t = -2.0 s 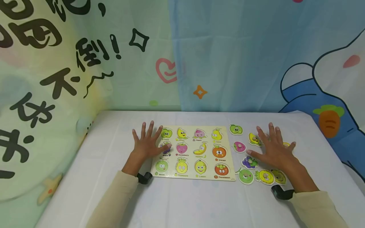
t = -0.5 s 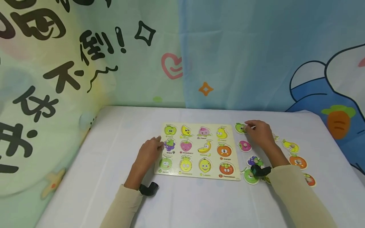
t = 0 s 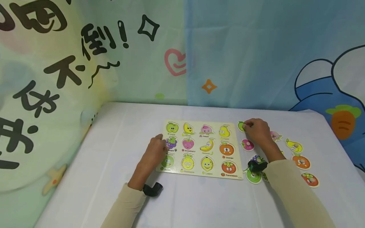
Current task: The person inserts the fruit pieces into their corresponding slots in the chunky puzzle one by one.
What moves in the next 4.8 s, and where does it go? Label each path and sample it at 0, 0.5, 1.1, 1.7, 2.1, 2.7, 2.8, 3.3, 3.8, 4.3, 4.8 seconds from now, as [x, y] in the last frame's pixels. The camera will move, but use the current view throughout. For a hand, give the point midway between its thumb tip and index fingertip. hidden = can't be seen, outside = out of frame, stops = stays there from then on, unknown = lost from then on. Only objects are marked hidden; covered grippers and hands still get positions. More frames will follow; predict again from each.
green apple puzzle piece: [242, 127] [240, 124] [226, 120] [211, 119] [203, 120] [189, 122] [186, 121] [175, 123] [174, 124] stops
right hand: [249, 124] [248, 122] [234, 118] [218, 118] [212, 119] [197, 121] [195, 121] [185, 123] [183, 124] stops

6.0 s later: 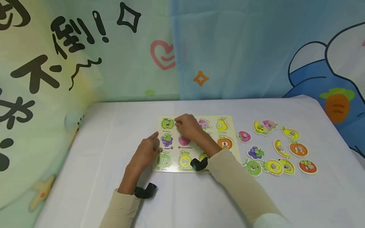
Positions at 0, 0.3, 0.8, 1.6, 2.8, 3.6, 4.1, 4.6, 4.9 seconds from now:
yellow mango puzzle piece: [259, 127] [259, 127] [259, 127] [259, 127] [259, 127] [257, 126] [248, 120] [232, 117] [225, 117]
right hand: [182, 123] [192, 121] [213, 121] [243, 121] [263, 125] [261, 126] [254, 120] [240, 117] [232, 117]

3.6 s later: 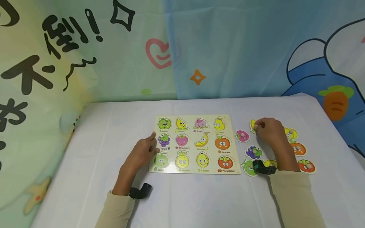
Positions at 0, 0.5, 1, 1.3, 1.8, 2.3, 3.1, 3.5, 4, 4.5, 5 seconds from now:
yellow mango puzzle piece: [255, 125] [246, 119] [230, 116] [222, 116] [208, 117] [200, 119] [184, 121] [185, 121] [182, 122] stops
right hand: [259, 125] [252, 119] [237, 116] [230, 117] [217, 118] [208, 119] [194, 121] [194, 120] [191, 121] [189, 123] [188, 123]

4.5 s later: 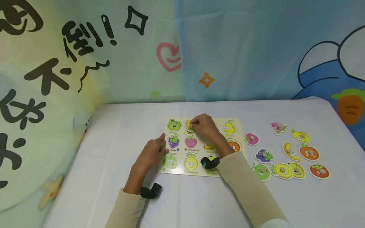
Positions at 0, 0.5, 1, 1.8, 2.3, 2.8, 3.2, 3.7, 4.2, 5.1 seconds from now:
pink peach puzzle piece: [278, 127] [278, 127] [278, 127] [278, 127] [278, 127] [278, 127] [278, 127] [278, 127] [277, 127] [268, 120]
right hand: [197, 125] [196, 125] [197, 126] [214, 124] [233, 122] [252, 122] [260, 120] [282, 119] [281, 125] [275, 120]

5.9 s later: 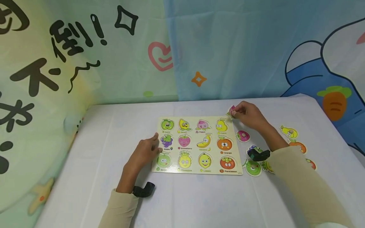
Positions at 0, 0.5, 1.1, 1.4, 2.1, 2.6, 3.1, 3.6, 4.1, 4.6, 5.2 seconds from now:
pink peach puzzle piece: [232, 111] [219, 115] [206, 120] [206, 120] [203, 122] stops
right hand: [239, 113] [226, 116] [214, 121] [214, 121] [211, 122] [210, 124] [209, 125] [209, 125] [208, 125] [216, 121] [240, 120]

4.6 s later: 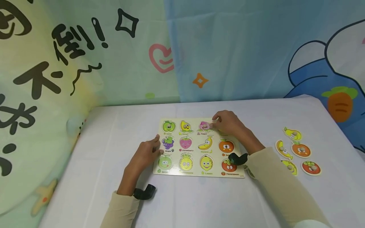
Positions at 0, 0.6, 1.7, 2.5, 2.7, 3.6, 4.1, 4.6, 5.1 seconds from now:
yellow pear puzzle piece: [293, 134] [293, 134] hidden [292, 134] [289, 131] [261, 120] [246, 124] [234, 127] [227, 125]
right hand: [218, 122] [242, 122] [287, 128] [297, 133] [296, 132] [266, 120] [251, 123] [240, 122] [234, 125]

